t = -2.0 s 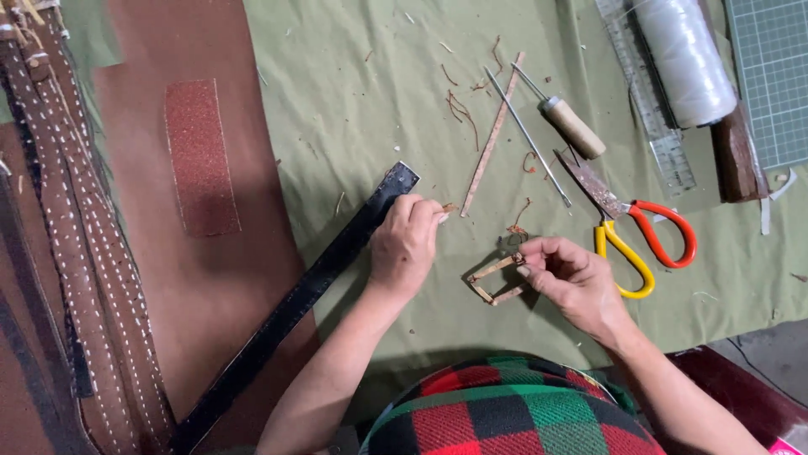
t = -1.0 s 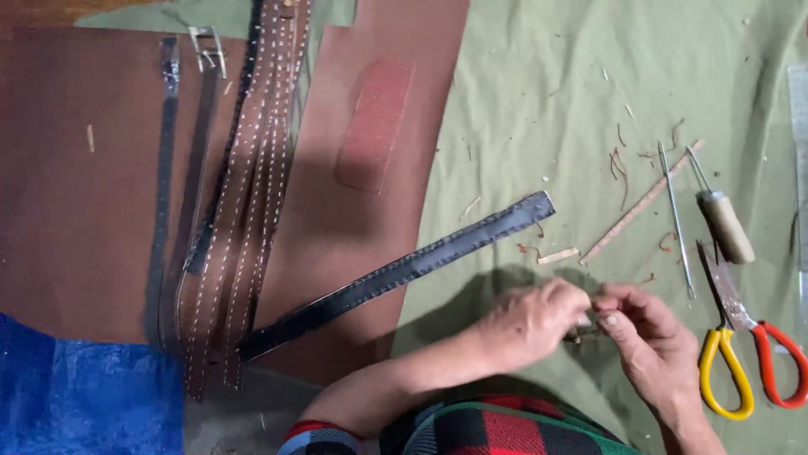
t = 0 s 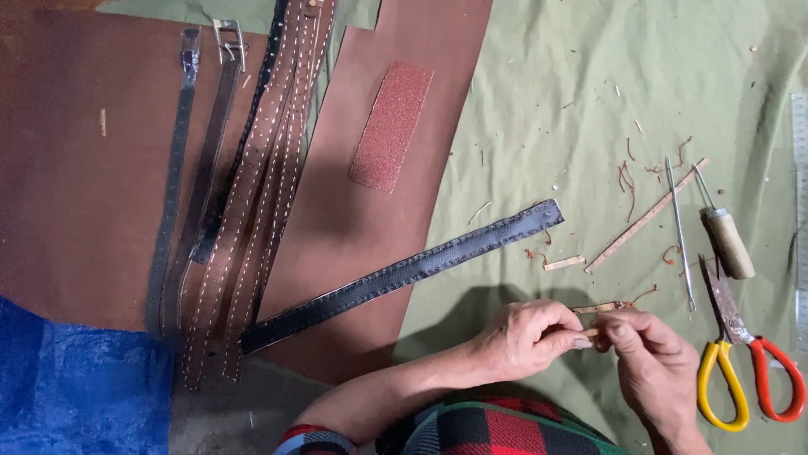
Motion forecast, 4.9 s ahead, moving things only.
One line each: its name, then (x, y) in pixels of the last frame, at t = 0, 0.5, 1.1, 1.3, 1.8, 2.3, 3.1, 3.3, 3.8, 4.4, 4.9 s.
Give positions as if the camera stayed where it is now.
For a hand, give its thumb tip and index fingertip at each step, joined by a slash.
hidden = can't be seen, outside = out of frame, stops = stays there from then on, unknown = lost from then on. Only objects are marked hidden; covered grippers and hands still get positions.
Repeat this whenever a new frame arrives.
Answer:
short flat wooden piece: (564, 263) (564, 263) (564, 263) (564, 263) (564, 263) (564, 263) (557, 260) (561, 265) (571, 342) (600, 371) (602, 372)
short wooden piece with thread: (590, 332) (602, 340) (677, 292) (677, 292) (674, 269) stops
long thin wooden strip: (646, 216) (646, 216) (646, 216) (646, 216) (661, 202) (667, 253) (762, 317) (709, 244) (683, 232) stops
left hand: (585, 343)/(577, 335) (593, 353)/(587, 343) (555, 284)/(554, 283) (576, 271)/(574, 266) (607, 245)/(593, 244) (607, 296)/(602, 280) (546, 266)/(539, 265) (549, 275)/(541, 273) (556, 335)/(559, 328) (595, 365)/(599, 360) (586, 362)/(584, 360)
right hand: (612, 328)/(604, 325) (624, 329)/(619, 339) (715, 291)/(705, 302) (710, 287)/(705, 295) (713, 296)/(724, 288) (668, 300)/(655, 287) (746, 320)/(741, 310) (709, 262)/(729, 228) (594, 348)/(586, 344) (610, 378)/(604, 365) (604, 386)/(609, 375)

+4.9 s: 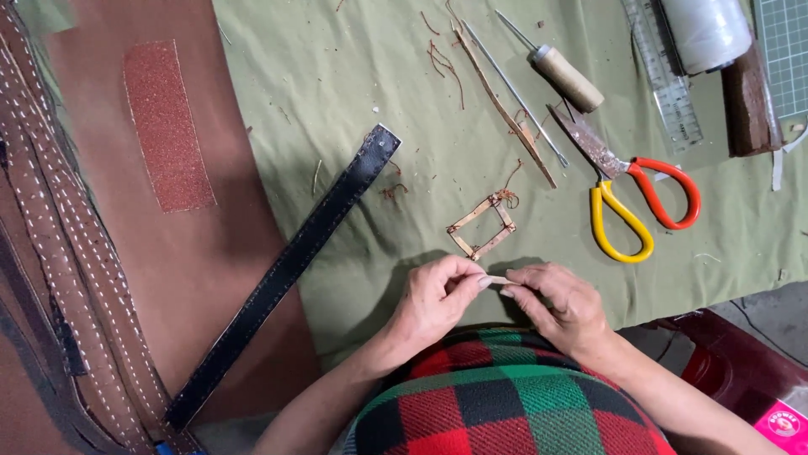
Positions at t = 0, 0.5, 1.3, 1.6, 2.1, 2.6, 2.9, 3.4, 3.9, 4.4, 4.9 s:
short flat wooden piece: (497, 279) (499, 237) (485, 222) (487, 223) (482, 231) (434, 185) (426, 143) (431, 145) (437, 148) stops
awl with wooden handle: (562, 72) (562, 72) (562, 72) (562, 72) (562, 72) (562, 72) (562, 72) (569, 76) (503, 198) (501, 197) (496, 195)
long metal needle: (515, 94) (515, 94) (515, 94) (515, 94) (515, 94) (515, 94) (488, 70) (509, 106) stops
left hand: (481, 277)/(480, 275) (466, 248)/(457, 224) (464, 251)/(451, 231) (464, 247)/(452, 228) (472, 238)/(463, 218) (431, 176)/(437, 160) (428, 143)/(427, 119) (435, 150)/(437, 128) (440, 155)/(439, 132) stops
right hand: (506, 290)/(506, 278) (516, 248)/(521, 237) (495, 235)/(508, 229) (496, 238)/(507, 235) (492, 251)/(500, 244) (551, 137)/(541, 126) (510, 86)/(502, 79) (559, 96)/(567, 69) (496, 203)/(491, 187) stops

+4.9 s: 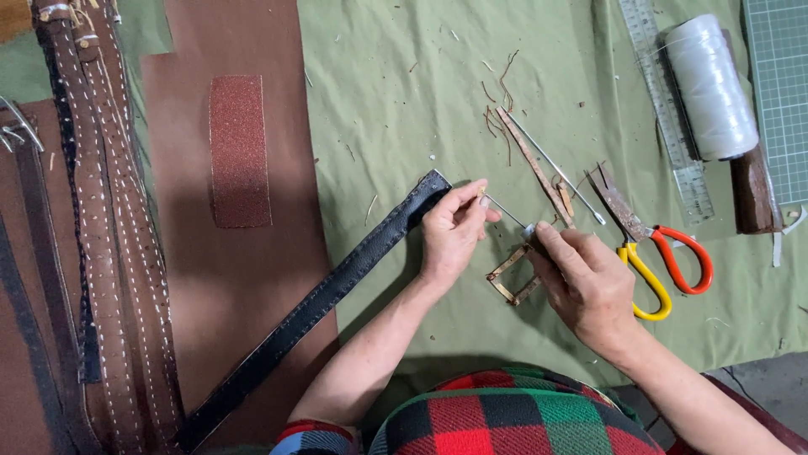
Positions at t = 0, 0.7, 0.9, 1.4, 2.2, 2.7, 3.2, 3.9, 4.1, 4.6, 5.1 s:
left hand: (485, 201)/(487, 181) (484, 201)/(485, 181) (483, 201)/(484, 181) (478, 204)/(483, 187) (476, 208)/(483, 191) (482, 207)/(480, 200) (476, 204)/(479, 195) (474, 201)/(477, 193) (474, 200)/(475, 193) (480, 207)/(486, 197) (477, 206)/(488, 195)
right hand: (539, 252)/(538, 231) (530, 253)/(538, 225) (530, 251)/(539, 223) (550, 255)/(539, 231) (535, 258)/(538, 229) (543, 258)/(556, 219) (549, 245)/(544, 257) (560, 236)/(554, 218) (557, 233)/(533, 240) (544, 253)/(541, 233) (544, 244)/(540, 240)

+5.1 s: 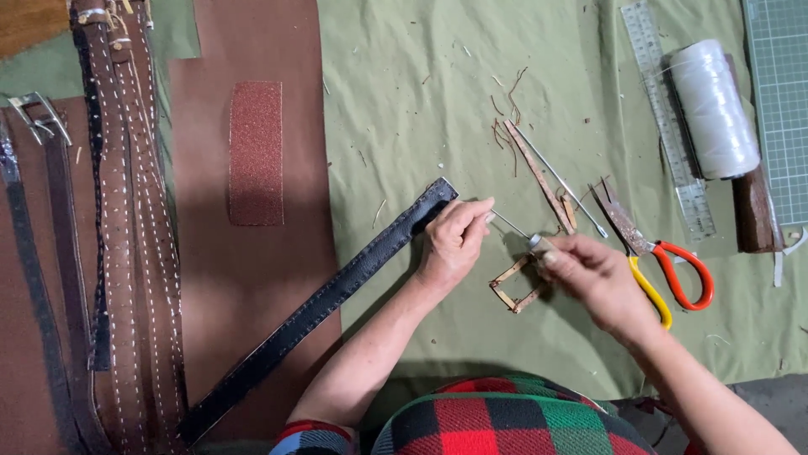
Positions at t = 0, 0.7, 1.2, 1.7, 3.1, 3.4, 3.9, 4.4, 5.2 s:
short flat wooden piece: (489, 211) (483, 203) (486, 205) (486, 207) (485, 210) (486, 212) (483, 208) (479, 172) (465, 176)
awl with wooden handle: (548, 252) (543, 250) (548, 247) (545, 249) (545, 242) (547, 255) (546, 242) (538, 214) (519, 220)
left hand: (483, 213)/(493, 203) (480, 206)/(478, 201) (484, 209)/(487, 209) (486, 211)/(488, 209) (478, 212)/(490, 202) (479, 213)/(494, 204) (474, 210)/(488, 200) (468, 175)/(482, 160) (450, 177)/(472, 164)
right hand: (547, 253)/(543, 249) (538, 259)/(537, 240) (543, 256)/(549, 243) (538, 263)/(540, 240) (541, 256)/(534, 236) (550, 254)/(550, 254) (547, 243)/(541, 244) (531, 220)/(532, 204) (513, 232)/(520, 210)

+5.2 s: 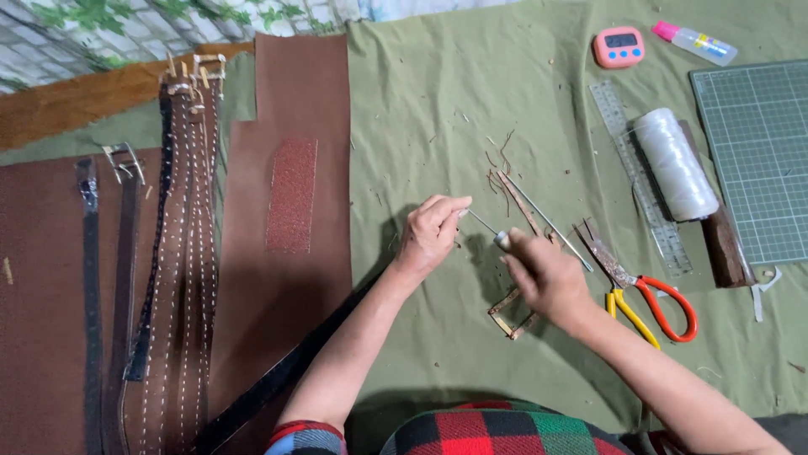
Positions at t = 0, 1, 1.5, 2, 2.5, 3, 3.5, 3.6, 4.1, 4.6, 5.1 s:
short flat wooden piece: (465, 210) (445, 218) (450, 207) (454, 207) (461, 210) (461, 207) (412, 189) (419, 193) (434, 206) (433, 220) (434, 228)
awl with wooden handle: (511, 248) (497, 252) (507, 247) (510, 247) (515, 270) (517, 254) (520, 262) (523, 262) (523, 278) (525, 284) (525, 285)
left hand: (452, 210)/(470, 199) (435, 217)/(449, 207) (441, 209)/(450, 195) (446, 208)/(453, 198) (452, 214)/(460, 200) (452, 212)/(458, 201) (414, 196)/(413, 180) (422, 201)/(417, 179) (439, 215)/(425, 184) (432, 219)/(421, 213) (437, 227)/(426, 222)
right hand: (506, 258)/(512, 240) (486, 265)/(490, 244) (499, 261)/(505, 238) (517, 249)/(514, 248) (525, 249)/(498, 261) (512, 258)/(508, 243) (524, 268)/(508, 259) (528, 271)/(512, 260) (528, 285)/(514, 272) (529, 296)/(515, 277) (531, 295)/(515, 278)

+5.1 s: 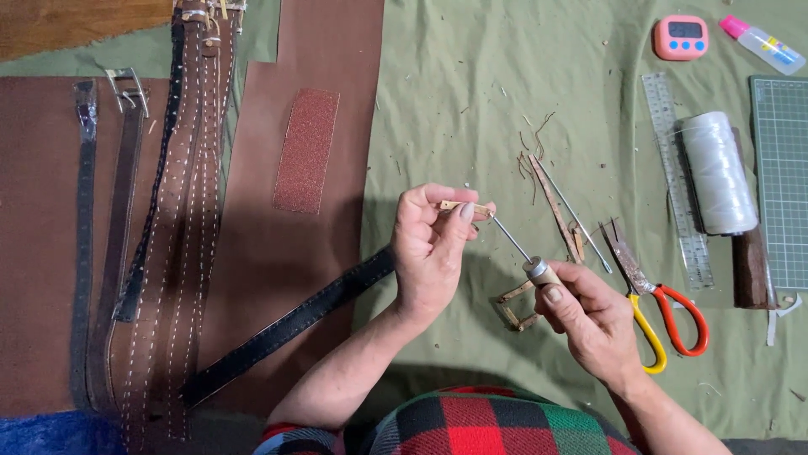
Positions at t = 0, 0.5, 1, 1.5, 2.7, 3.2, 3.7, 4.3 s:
short flat wooden piece: (463, 206) (465, 208) (464, 208) (464, 210) (469, 211) (471, 245) (468, 226) (494, 231)
awl with wooden handle: (547, 279) (549, 278) (548, 277) (547, 277) (551, 277) (547, 282) (544, 279) (554, 296)
left hand: (466, 205)/(455, 198) (478, 211)/(459, 196) (481, 214)/(465, 193) (481, 216)/(465, 196) (481, 218)/(475, 204) (478, 229)/(491, 236) (484, 227)/(475, 209) (486, 240)/(489, 237)
right hand: (552, 291)/(536, 271) (553, 288)/(537, 270) (553, 289)/(537, 270) (551, 288)/(536, 269) (549, 293)/(536, 269) (540, 301)/(554, 266) (533, 296)/(545, 258) (565, 298)/(536, 289)

